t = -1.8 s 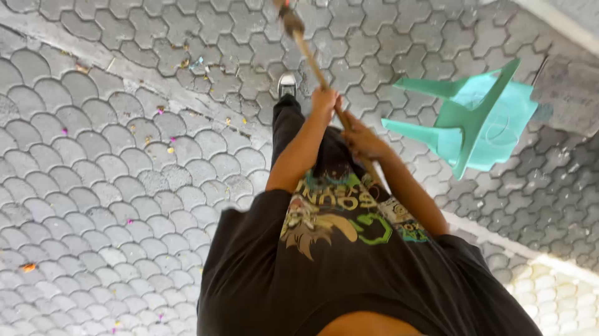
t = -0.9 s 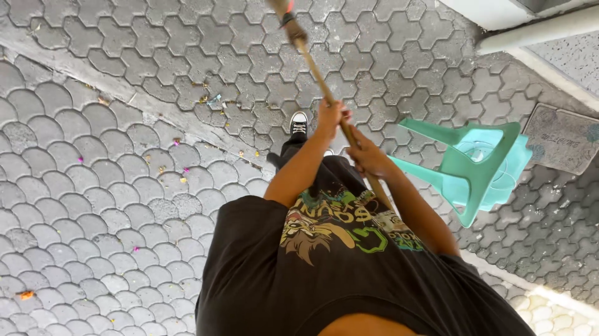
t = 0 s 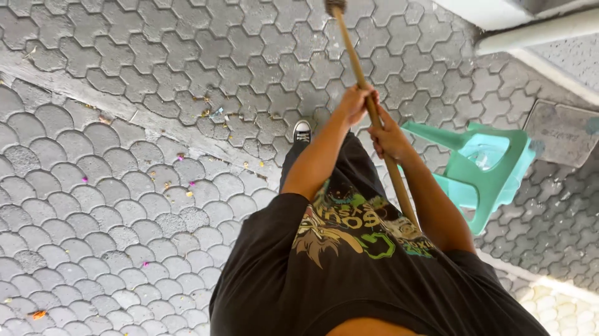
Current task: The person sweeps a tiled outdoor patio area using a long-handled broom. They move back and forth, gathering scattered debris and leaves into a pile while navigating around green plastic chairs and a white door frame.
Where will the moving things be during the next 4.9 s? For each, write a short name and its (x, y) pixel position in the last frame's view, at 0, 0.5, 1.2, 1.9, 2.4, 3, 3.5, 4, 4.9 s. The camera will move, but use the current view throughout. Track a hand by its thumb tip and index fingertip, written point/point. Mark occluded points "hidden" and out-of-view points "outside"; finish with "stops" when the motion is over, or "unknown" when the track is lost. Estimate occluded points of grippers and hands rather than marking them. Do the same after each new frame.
long-handled wooden broom: (358, 75) (333, 56) (370, 15) outside outside outside (217, 35) (218, 50) (351, 106)
left hand: (372, 87)/(371, 86) (351, 78)/(345, 74) (383, 35)/(372, 31) outside outside outside (238, 41)/(249, 46) (219, 40)/(227, 40) (349, 103)/(341, 100)
right hand: (371, 128)/(380, 105) (365, 114)/(363, 91) (410, 61)/(408, 40) (364, 21)/outside (346, 15)/outside (347, 18)/outside (281, 46)/(262, 33) unknown

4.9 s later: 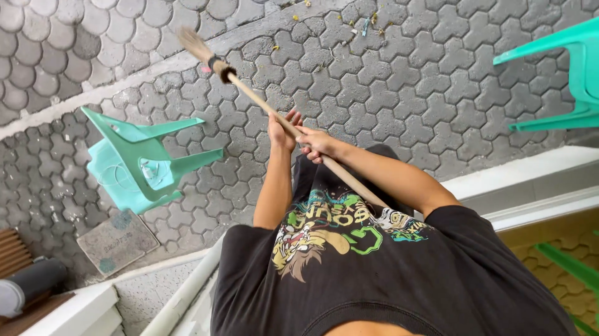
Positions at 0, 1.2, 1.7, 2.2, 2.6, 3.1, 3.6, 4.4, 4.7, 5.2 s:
long-handled wooden broom: (267, 108) (322, 135) (373, 100) (270, 132) (348, 106) (330, 126) (317, 122) (357, 67) (330, 73) (424, 17)
left hand: (271, 112)/(278, 112) (334, 140)/(323, 139) (385, 119)/(373, 112) (281, 137)/(275, 135) (363, 121)/(354, 115) (349, 134)/(343, 132) (334, 133)/(325, 129) (372, 83)/(358, 76) (342, 83)/(329, 83) (433, 34)/(414, 33)
right hand: (300, 136)/(297, 125) (352, 156)/(347, 141) (391, 144)/(396, 125) (297, 156)/(289, 139) (371, 148)/(373, 127) (360, 157)/(357, 140) (351, 157)/(345, 139) (385, 108)/(382, 86) (366, 96)/(360, 79) (453, 54)/(450, 35)

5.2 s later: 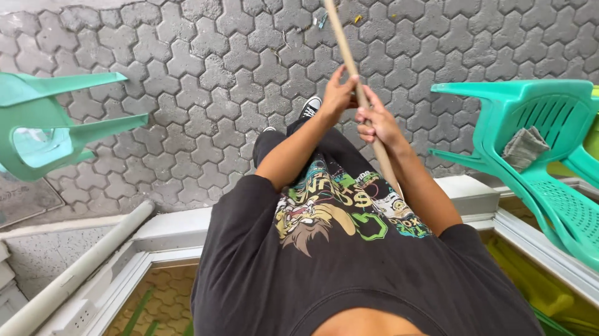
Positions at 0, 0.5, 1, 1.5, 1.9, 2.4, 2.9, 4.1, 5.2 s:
long-handled wooden broom: (348, 60) (339, 67) (312, 71) (349, 56) (354, 70) (317, 115) (272, 144) (392, 164) (362, 131)
left hand: (355, 78)/(343, 67) (349, 83)/(336, 74) (326, 88)/(313, 82) (356, 77)/(342, 67) (361, 94)/(348, 85) (324, 126)/(316, 118) (282, 147)/(283, 143) (401, 172)/(394, 171) (376, 144)/(369, 143)
right hand: (360, 111)/(365, 88) (357, 109)/(358, 94) (343, 117)/(342, 97) (367, 110)/(369, 87) (368, 123)/(370, 106) (327, 160)/(333, 141) (292, 190)/(295, 168) (407, 213)/(410, 193) (385, 178)/(384, 166)

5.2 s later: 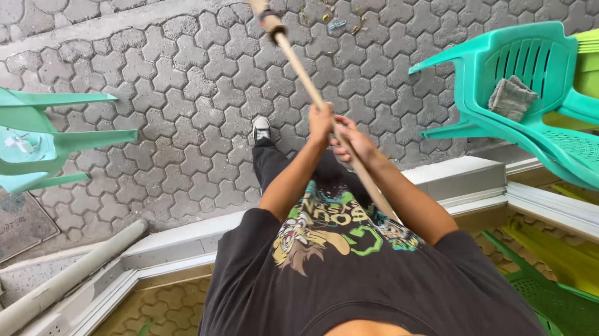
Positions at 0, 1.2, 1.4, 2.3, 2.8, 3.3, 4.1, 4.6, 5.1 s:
long-handled wooden broom: (310, 88) (234, 6) (189, 19) outside outside outside outside outside outside
left hand: (331, 104)/(327, 106) (257, 36)/(248, 28) (210, 35)/(195, 32) (246, 2)/(234, 3) (257, 19)/(252, 13) outside outside (244, 12)/(242, 12) outside
right hand: (337, 126)/(336, 116) (254, 58)/(259, 38) (218, 48)/(215, 32) (256, 21)/outside (251, 32)/(260, 17) outside outside (226, 11)/outside outside

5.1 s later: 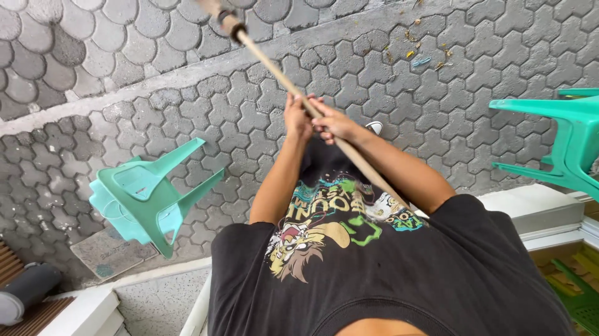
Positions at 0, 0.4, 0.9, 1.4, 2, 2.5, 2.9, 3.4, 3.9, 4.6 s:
long-handled wooden broom: (284, 80) (384, 60) (311, 42) (413, 12) (345, 15) outside outside outside outside outside
left hand: (298, 93)/(288, 89) (392, 82)/(382, 75) (322, 53)/(307, 49) (418, 38)/(402, 33) (356, 36)/(345, 32) (322, 1)/outside (342, 17)/(334, 10) outside outside outside
right hand: (315, 120)/(313, 97) (393, 107)/(400, 90) (340, 79)/(337, 55) (431, 59)/(435, 36) (368, 54)/(369, 35) (334, 21)/outside (346, 30)/(351, 15) (320, 16)/outside (396, 10)/outside outside

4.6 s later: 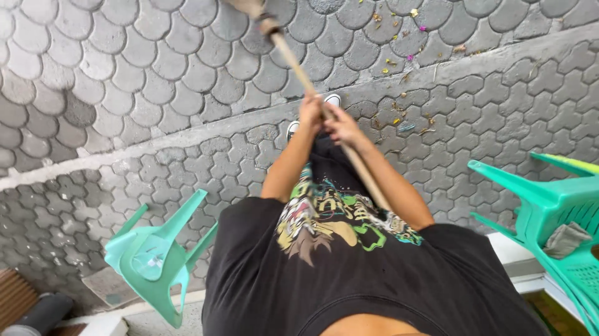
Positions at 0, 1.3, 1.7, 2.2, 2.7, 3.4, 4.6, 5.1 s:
long-handled wooden broom: (303, 80) (334, 42) (254, 53) (322, 12) (258, 29) outside outside outside
left hand: (317, 98)/(313, 95) (340, 56)/(328, 49) (273, 68)/(265, 65) (331, 35)/(322, 28) (275, 47)/(276, 48) (239, 14)/(241, 10) outside outside
right hand: (323, 122)/(321, 103) (356, 91)/(356, 64) (289, 91)/(288, 70) (327, 66)/(335, 41) (275, 64)/(281, 47) (256, 36)/(257, 13) (303, 13)/outside outside

